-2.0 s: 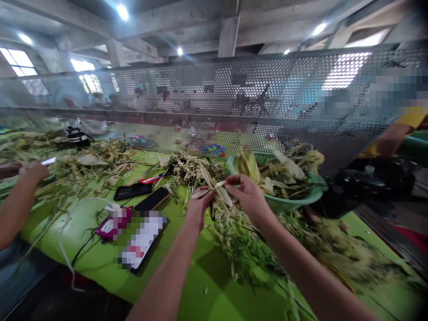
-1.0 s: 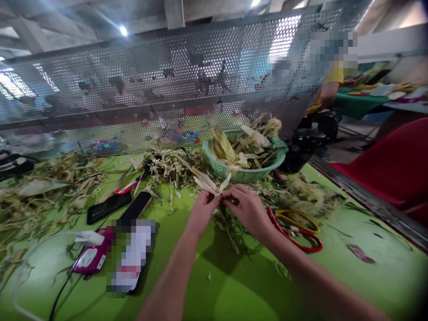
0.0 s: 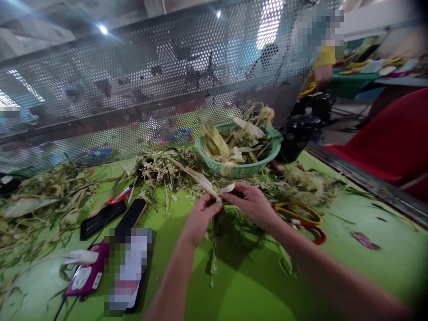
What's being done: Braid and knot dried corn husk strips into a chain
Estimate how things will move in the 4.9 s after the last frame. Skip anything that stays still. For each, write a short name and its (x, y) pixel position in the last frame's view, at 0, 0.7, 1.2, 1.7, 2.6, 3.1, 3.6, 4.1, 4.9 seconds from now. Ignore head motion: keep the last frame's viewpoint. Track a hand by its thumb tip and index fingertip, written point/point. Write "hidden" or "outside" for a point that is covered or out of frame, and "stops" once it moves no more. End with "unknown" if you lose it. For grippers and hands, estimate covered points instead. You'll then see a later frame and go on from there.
braided corn husk strips: (221, 200) (225, 202) (224, 200) (215, 198) (209, 197) (210, 197) (213, 196) (212, 198) (210, 199)
left hand: (225, 202)/(225, 197) (231, 207)/(230, 200) (237, 211)/(234, 206) (214, 195)/(215, 198) (212, 194)/(211, 196) (212, 194)/(212, 194) (215, 195)/(215, 196) (213, 196)/(213, 196) (216, 200)/(210, 196)
right hand: (224, 195)/(224, 199) (225, 195)/(223, 195) (224, 197)/(228, 197) (220, 200)/(222, 202) (218, 207)/(210, 205) (218, 210)/(212, 208) (224, 197)/(219, 194) (223, 196)/(220, 196) (219, 206)/(214, 207)

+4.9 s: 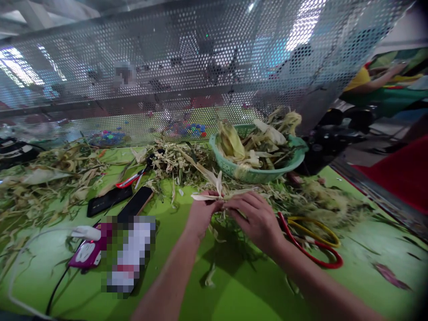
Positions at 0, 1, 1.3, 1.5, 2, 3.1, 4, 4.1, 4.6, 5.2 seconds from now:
braided corn husk strips: (221, 200) (220, 198) (226, 202) (230, 201) (228, 201) (226, 201) (230, 202) (231, 202) (230, 201) (227, 201)
left hand: (227, 201)/(221, 196) (222, 197)/(218, 194) (227, 204)/(225, 197) (233, 208)/(232, 197) (231, 201)/(228, 198) (230, 202)/(227, 203) (232, 200)/(234, 204) (232, 200)/(233, 204) (231, 198)/(233, 202) (224, 198)/(224, 203)
right hand: (230, 208)/(224, 208) (230, 209)/(227, 197) (231, 205)/(230, 205) (233, 201)/(235, 205) (234, 201)/(233, 199) (235, 201)/(232, 201) (236, 201)/(238, 203) (235, 201)/(242, 203) (236, 203)/(233, 199) (232, 202)/(232, 202)

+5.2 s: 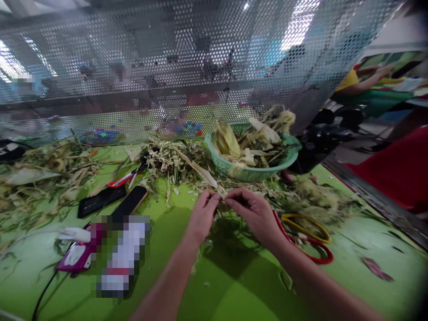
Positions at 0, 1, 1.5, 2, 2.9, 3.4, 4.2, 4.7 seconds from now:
left hand: (219, 196)/(219, 202) (220, 199)/(222, 198) (222, 201)/(223, 201) (220, 195)/(218, 196) (222, 199)/(221, 200) (224, 202)/(223, 203) (223, 206)/(222, 208) (222, 206)/(224, 199)
right hand: (227, 200)/(227, 201) (229, 202)/(231, 206) (229, 202)/(229, 205) (233, 195)/(237, 187) (228, 197)/(232, 192) (225, 202)/(227, 196) (231, 200)/(233, 196) (232, 200)/(233, 197)

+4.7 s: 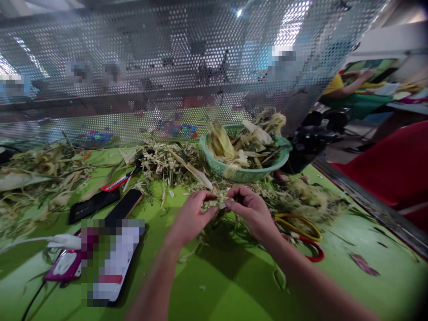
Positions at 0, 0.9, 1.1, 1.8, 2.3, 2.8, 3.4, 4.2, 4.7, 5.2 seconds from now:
right hand: (226, 201)/(227, 198) (231, 193)/(229, 188) (233, 194)/(234, 187) (220, 200)/(223, 202) (228, 200)/(232, 207) (227, 194)/(228, 198) (224, 200)/(223, 200) (229, 194)/(226, 195) (229, 193)/(229, 197) (223, 198)/(226, 207)

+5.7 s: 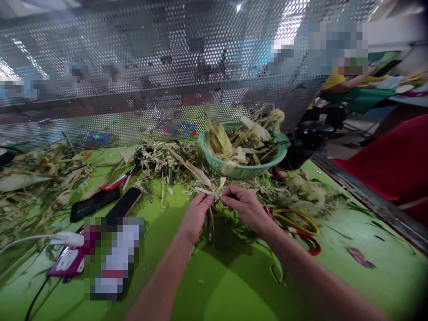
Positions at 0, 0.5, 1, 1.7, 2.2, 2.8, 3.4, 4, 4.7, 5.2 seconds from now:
braided corn husk strips: (217, 196) (218, 196) (225, 200) (221, 201) (221, 197) (214, 197) (210, 196) (210, 196) (212, 197) (216, 195)
left hand: (214, 195)/(217, 198) (216, 196)/(219, 192) (226, 201)/(233, 197) (227, 207)/(228, 212) (220, 198)/(223, 203) (213, 194)/(213, 195) (211, 192)/(211, 189) (212, 194)/(208, 191) (217, 196)/(212, 194) (215, 200)/(213, 192)
right hand: (221, 197)/(226, 203) (224, 191)/(221, 194) (226, 190)/(227, 196) (222, 197)/(224, 199) (227, 191)/(228, 189) (223, 196)/(223, 200) (218, 203)/(213, 202) (215, 210)/(208, 211) (221, 197)/(218, 194) (218, 196)/(220, 196)

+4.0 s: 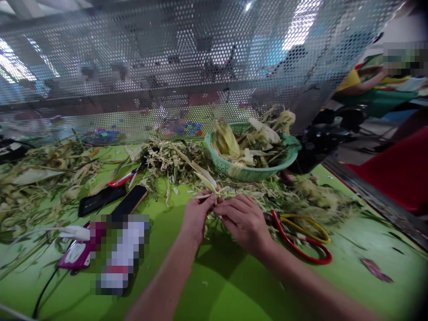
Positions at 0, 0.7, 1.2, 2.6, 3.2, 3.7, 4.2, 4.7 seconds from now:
braided corn husk strips: (216, 198) (219, 199) (222, 197) (224, 196) (225, 196) (228, 198) (221, 197) (228, 196)
left hand: (218, 196)/(214, 192) (223, 198)/(218, 196) (221, 202)/(219, 193) (227, 201)/(228, 202) (229, 201)/(231, 199) unknown
right hand: (221, 212)/(214, 213) (228, 199)/(224, 196) (225, 198)/(226, 197) (229, 197)/(229, 197) (232, 195)/(229, 194) (233, 193)/(235, 196) (226, 205)/(220, 202) (238, 190)/(237, 193)

